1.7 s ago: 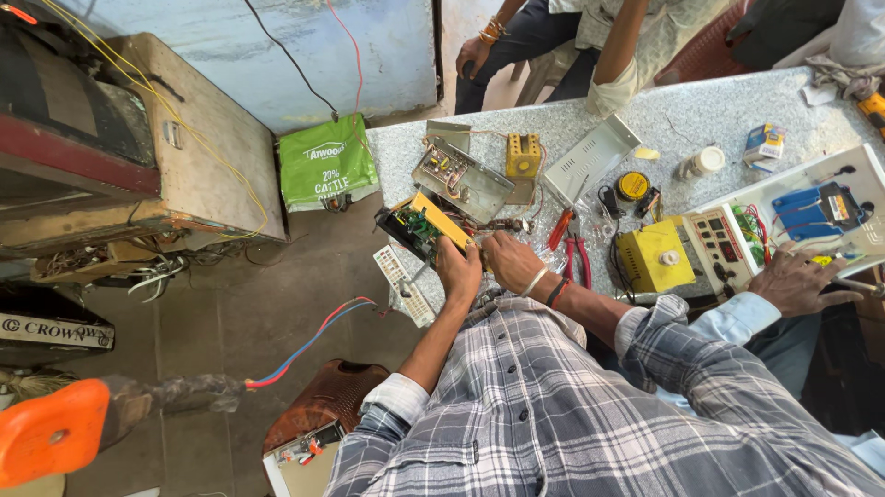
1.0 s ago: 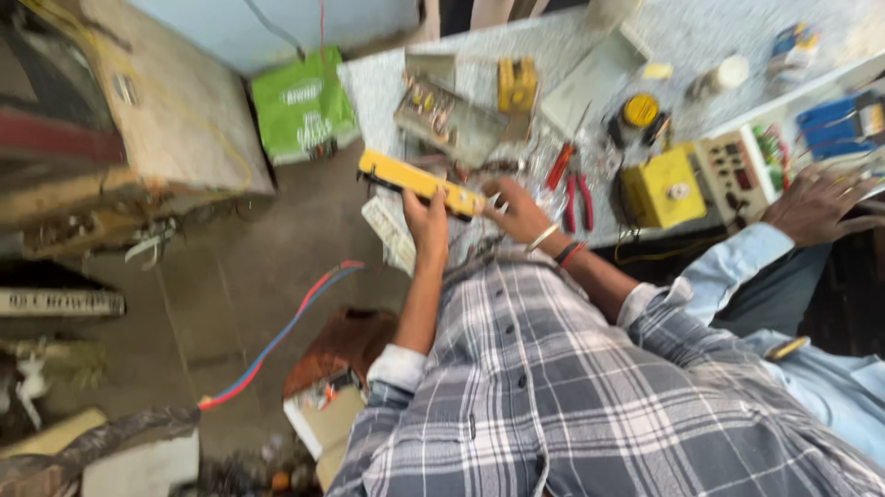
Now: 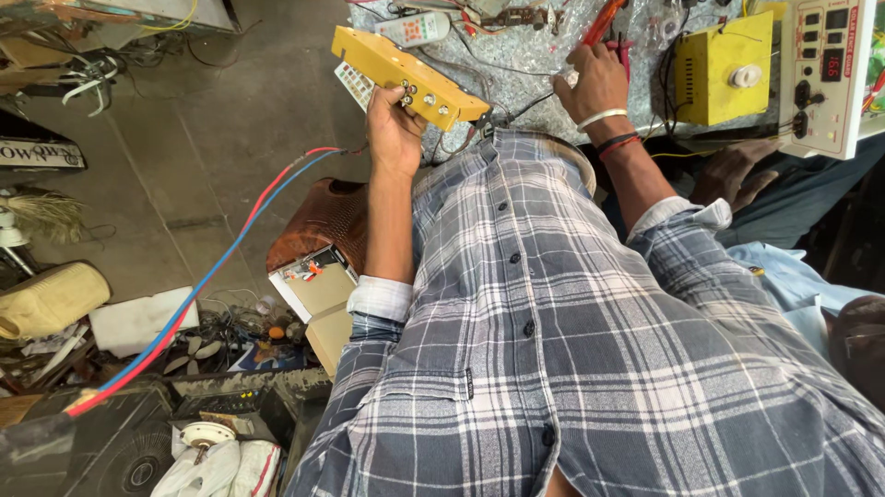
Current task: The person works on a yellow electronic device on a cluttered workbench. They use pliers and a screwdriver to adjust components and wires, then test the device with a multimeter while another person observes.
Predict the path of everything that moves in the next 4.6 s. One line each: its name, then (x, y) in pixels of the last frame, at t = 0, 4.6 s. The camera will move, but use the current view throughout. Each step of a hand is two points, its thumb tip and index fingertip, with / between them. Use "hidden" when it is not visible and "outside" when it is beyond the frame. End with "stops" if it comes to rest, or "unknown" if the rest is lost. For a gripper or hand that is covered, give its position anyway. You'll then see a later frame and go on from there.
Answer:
yellow electronic device: (408, 79) (440, 83)
thin black wire: (530, 105) (514, 125)
left hand: (397, 76)/(399, 67) (468, 84)/(470, 79)
right hand: (542, 68)/(563, 45) outside/(495, 8)

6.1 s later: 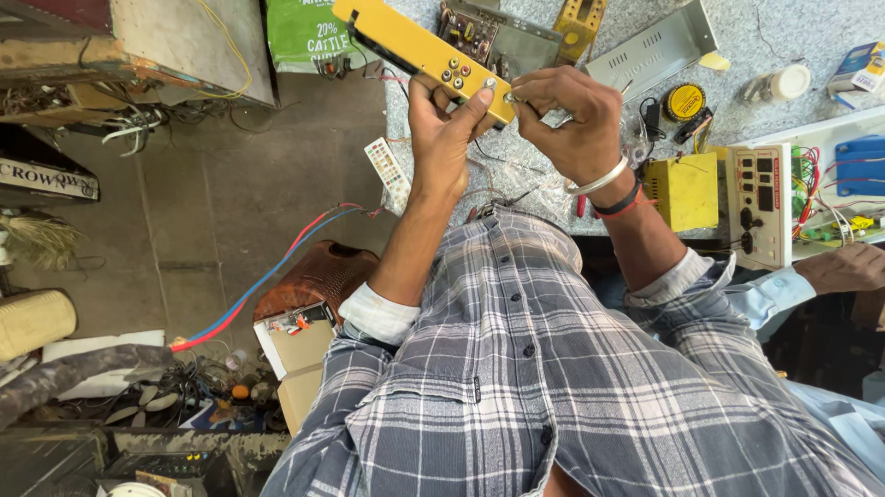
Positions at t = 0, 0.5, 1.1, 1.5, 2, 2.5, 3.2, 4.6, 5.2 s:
yellow electronic device: (422, 55) (433, 65) (497, 81) (476, 56) (471, 39) (504, 75) (523, 89) (460, 58) (456, 59)
small metal nut: (509, 98) hidden hidden hidden hidden hidden hidden (539, 115) (531, 124)
left hand: (484, 96)/(454, 77) (485, 98)/(452, 82) (511, 94)/(480, 74) (520, 95)/(488, 73) (523, 90)/(491, 68) (519, 86)/(489, 71) (524, 94)/(498, 76) (513, 106)/(484, 85) (497, 112)/(472, 86)
right hand: (517, 107)/(520, 93) (537, 91)/(536, 79) (497, 182)/(492, 171) (494, 170)/(499, 170) (495, 176)/(496, 168) (500, 168)/(496, 157) (495, 183)/(492, 171) (539, 129)/(544, 107) (533, 133)/(533, 113)

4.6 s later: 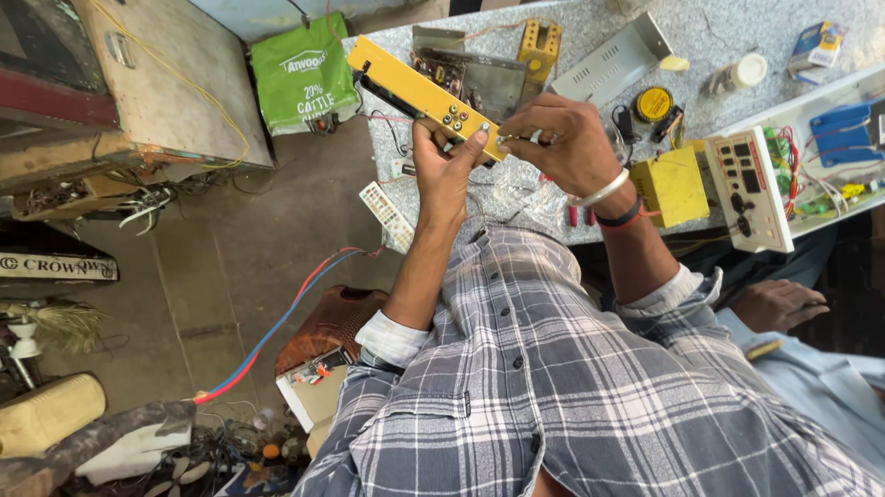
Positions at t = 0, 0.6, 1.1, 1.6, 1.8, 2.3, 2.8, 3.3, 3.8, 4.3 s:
yellow electronic device: (425, 99) (422, 101) (409, 107) (407, 107) (409, 109) (406, 111) (405, 112) (410, 109) (417, 103) (419, 105)
small metal nut: (502, 139) (497, 148) (481, 150) (482, 149) (477, 150) (479, 150) (478, 146) (482, 139) (489, 134) (491, 135)
left hand: (480, 134)/(451, 120) (467, 141)/(441, 122) (456, 143)/(429, 122) (452, 144)/(426, 124) (455, 143)/(429, 124) (451, 143)/(425, 124) (450, 142)/(425, 125) (458, 138)/(429, 122) (466, 132)/(439, 119) (468, 130)/(440, 118)
right hand: (504, 152)/(505, 132) (500, 156)/(497, 139) (478, 157)/(494, 141) (477, 158)/(478, 133) (473, 159)/(482, 138) (477, 155)/(479, 138) (473, 173)/(479, 135) (478, 172)/(492, 124) (483, 164)/(497, 129) (483, 162)/(502, 132)

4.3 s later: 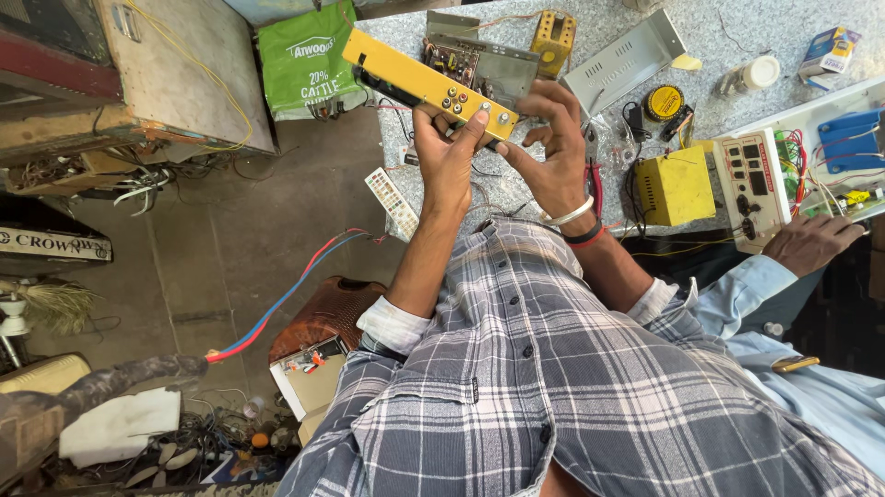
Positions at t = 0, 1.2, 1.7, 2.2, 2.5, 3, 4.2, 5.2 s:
yellow electronic device: (429, 86) (416, 97) (411, 102) (415, 104) (421, 111) (419, 113) (426, 114) (417, 122)
small metal nut: (503, 120) (493, 132) (487, 133) (491, 142) hidden hidden hidden hidden
left hand: (479, 115)/(450, 101) (462, 129)/(435, 112) (458, 131)/(430, 114) (459, 136)/(434, 120) (466, 147)/(441, 128) (464, 147)/(438, 128) (471, 150)/(447, 136) (455, 143)/(438, 139)
right hand: (493, 149)/(515, 118) (487, 163)/(498, 125) (484, 166)/(493, 135) (492, 154)/(492, 133) (494, 163)/(497, 148) (491, 162)/(494, 146) (487, 173)/(491, 157) (481, 168)/(484, 153)

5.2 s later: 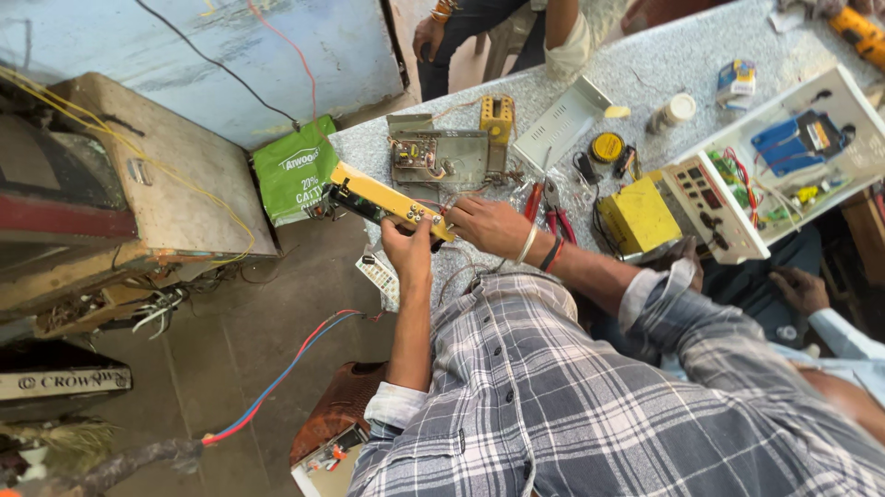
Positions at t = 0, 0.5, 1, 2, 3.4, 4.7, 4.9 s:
yellow electronic device: (390, 204) (373, 217) (381, 217) stops
left hand: (428, 215)/(412, 215) (413, 220)/(397, 215) (416, 225)/(400, 219) stops

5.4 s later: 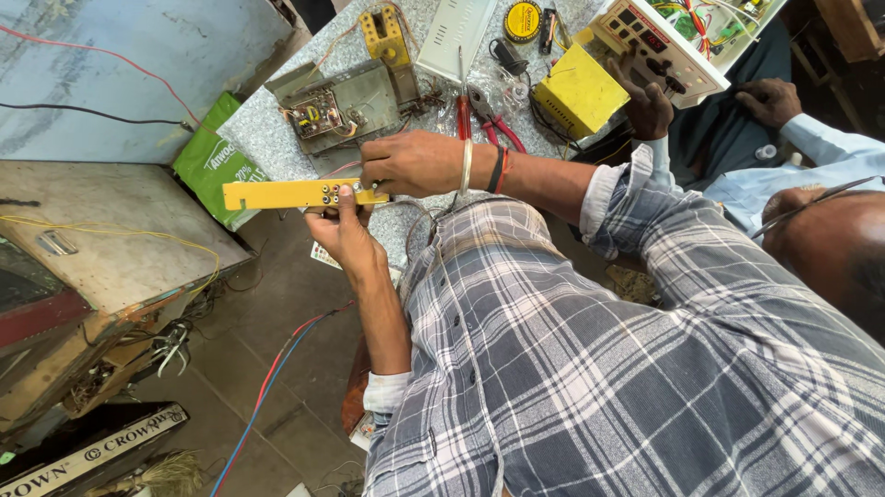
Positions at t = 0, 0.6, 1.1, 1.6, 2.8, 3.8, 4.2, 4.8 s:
yellow electronic device: (306, 195) (301, 195) (299, 201) (307, 193) (323, 176) stops
left hand: (344, 187)/(330, 189) (339, 189)/(323, 190) (339, 188)/(324, 191) (347, 185)/(331, 186) (364, 168)/(353, 176) (366, 166)/(351, 173) stops
right hand: (382, 198)/(373, 180) (375, 198)/(375, 177) (373, 193)/(370, 174) (383, 192)/(374, 174) (398, 171)/(378, 162) (389, 173)/(393, 157) (391, 178)/(387, 156) (387, 176)/(385, 154)

